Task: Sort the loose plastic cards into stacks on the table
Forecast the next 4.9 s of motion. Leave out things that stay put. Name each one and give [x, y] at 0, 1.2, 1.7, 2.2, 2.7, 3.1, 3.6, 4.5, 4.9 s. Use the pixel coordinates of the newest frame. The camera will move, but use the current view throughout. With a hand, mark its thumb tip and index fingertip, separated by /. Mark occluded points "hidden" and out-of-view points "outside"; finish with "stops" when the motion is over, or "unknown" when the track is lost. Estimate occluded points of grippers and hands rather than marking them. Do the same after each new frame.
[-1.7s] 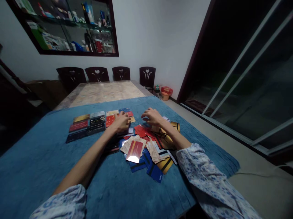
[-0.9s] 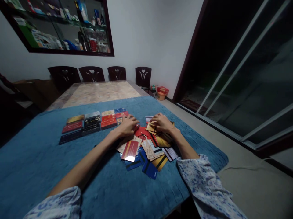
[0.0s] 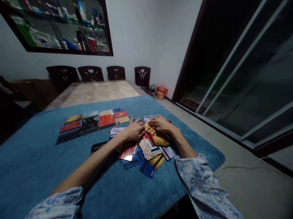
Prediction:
gold plastic card: [149, 127] [144, 126] [144, 127] [144, 126] [144, 127] [143, 126] [143, 125] [141, 122] [142, 122]
left hand: [144, 132]/[144, 133] [140, 130]/[140, 130] [138, 130]/[140, 130] [140, 129]/[139, 131] [139, 130]/[139, 129] [139, 129]/[139, 128] [139, 125]/[139, 127] [135, 124]/[140, 118] [135, 126]/[140, 120]
right hand: [153, 128]/[148, 126] [146, 128]/[144, 127] [146, 125]/[146, 129] [147, 127]/[147, 129] [147, 129]/[144, 126] [146, 128]/[144, 126] [146, 124]/[144, 126] [149, 123]/[144, 118] [148, 124]/[144, 118]

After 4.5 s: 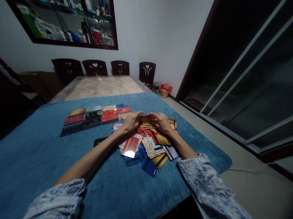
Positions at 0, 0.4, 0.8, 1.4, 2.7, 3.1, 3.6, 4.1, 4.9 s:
gold plastic card: [145, 119] [146, 119] [146, 119] [141, 117] [126, 115] stops
left hand: [138, 121]/[143, 115] [138, 123]/[143, 117] [140, 124]/[143, 116] [134, 122]/[138, 116] [120, 121]/[121, 117] [120, 121]/[121, 118] [121, 121]/[122, 118] [120, 121]/[123, 118] [121, 120]/[125, 120]
right hand: [152, 121]/[147, 115] [152, 121]/[147, 115] [150, 122]/[148, 114] [145, 122]/[143, 114] [131, 119]/[129, 115] [130, 119]/[128, 115] [130, 118]/[129, 117] [130, 118]/[130, 117] [129, 116]/[127, 114]

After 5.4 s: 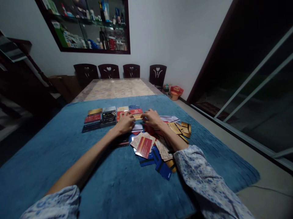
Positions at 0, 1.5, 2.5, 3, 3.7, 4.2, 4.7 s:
pale lavender plastic card: [138, 127] [135, 127] [135, 126] [135, 126] [135, 126] [134, 125] [133, 123]
left hand: [134, 124]/[136, 125] [130, 130]/[130, 133] [127, 127]/[133, 123] [129, 131]/[134, 123] [129, 131]/[133, 122] [129, 131]/[131, 124] [127, 129]/[130, 123]
right hand: [143, 120]/[141, 120] [142, 130]/[140, 130] [141, 125]/[137, 123] [140, 130]/[137, 123] [140, 130]/[137, 122] stops

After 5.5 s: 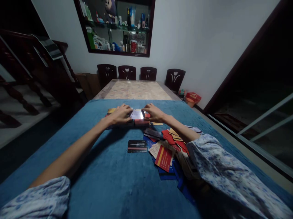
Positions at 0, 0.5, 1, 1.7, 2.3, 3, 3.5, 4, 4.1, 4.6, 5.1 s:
pale lavender plastic card: [137, 114] [129, 108] [127, 108] [127, 109] stops
left hand: [130, 118]/[133, 114] [125, 112]/[125, 109] [123, 112]/[123, 110] [123, 113]/[123, 112] [123, 113]/[125, 111] [123, 111]/[126, 110] [127, 110]/[128, 112] [134, 117]/[135, 119] [134, 119]/[136, 121] [135, 131]/[137, 133] [133, 141]/[135, 143]
right hand: [143, 119]/[142, 114] [136, 112]/[135, 109] [133, 112]/[132, 109] [132, 112]/[132, 111] [133, 112]/[130, 110] [133, 111]/[130, 108] [138, 111]/[135, 112] [145, 115]/[142, 116] [144, 118]/[142, 117] [145, 127]/[143, 129] [142, 141]/[140, 140]

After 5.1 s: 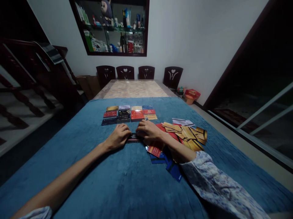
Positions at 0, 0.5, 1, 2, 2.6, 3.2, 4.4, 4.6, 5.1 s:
black card with white lettering: [133, 138] [132, 137] [133, 137] [132, 134] [132, 131] [130, 128] [122, 118] [122, 117] [121, 116]
left hand: [129, 134]/[131, 136] [127, 141]/[132, 137] [126, 143]/[132, 139] [122, 134]/[128, 130] [123, 134]/[129, 127] [124, 133]/[128, 124] [120, 125]/[122, 117] [119, 123]/[121, 116] [119, 122]/[121, 116]
right hand: [137, 134]/[136, 133] [137, 144]/[135, 137] [137, 143]/[137, 139] [139, 130]/[136, 129] [141, 132]/[135, 126] [139, 132]/[133, 123] [131, 124]/[128, 117] [130, 122]/[127, 115] [129, 121]/[126, 115]

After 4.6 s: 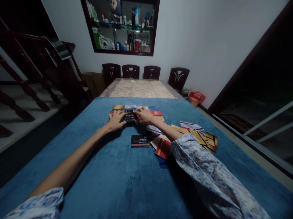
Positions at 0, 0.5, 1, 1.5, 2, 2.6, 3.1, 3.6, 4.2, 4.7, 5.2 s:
left hand: [125, 122]/[128, 115] [124, 121]/[127, 116] [125, 121]/[127, 115] [125, 120]/[128, 116] [126, 120]/[129, 117] [127, 117]/[129, 117] [133, 119]/[134, 121] [145, 127]/[148, 126] [148, 131]/[152, 129] [148, 130]/[152, 129] [149, 129]/[150, 131]
right hand: [136, 121]/[133, 114] [135, 121]/[132, 114] [136, 122]/[133, 116] [135, 122]/[133, 116] [135, 121]/[133, 116] [140, 119]/[137, 115] [153, 119]/[151, 121] [157, 126]/[155, 125] [156, 133]/[155, 130] stops

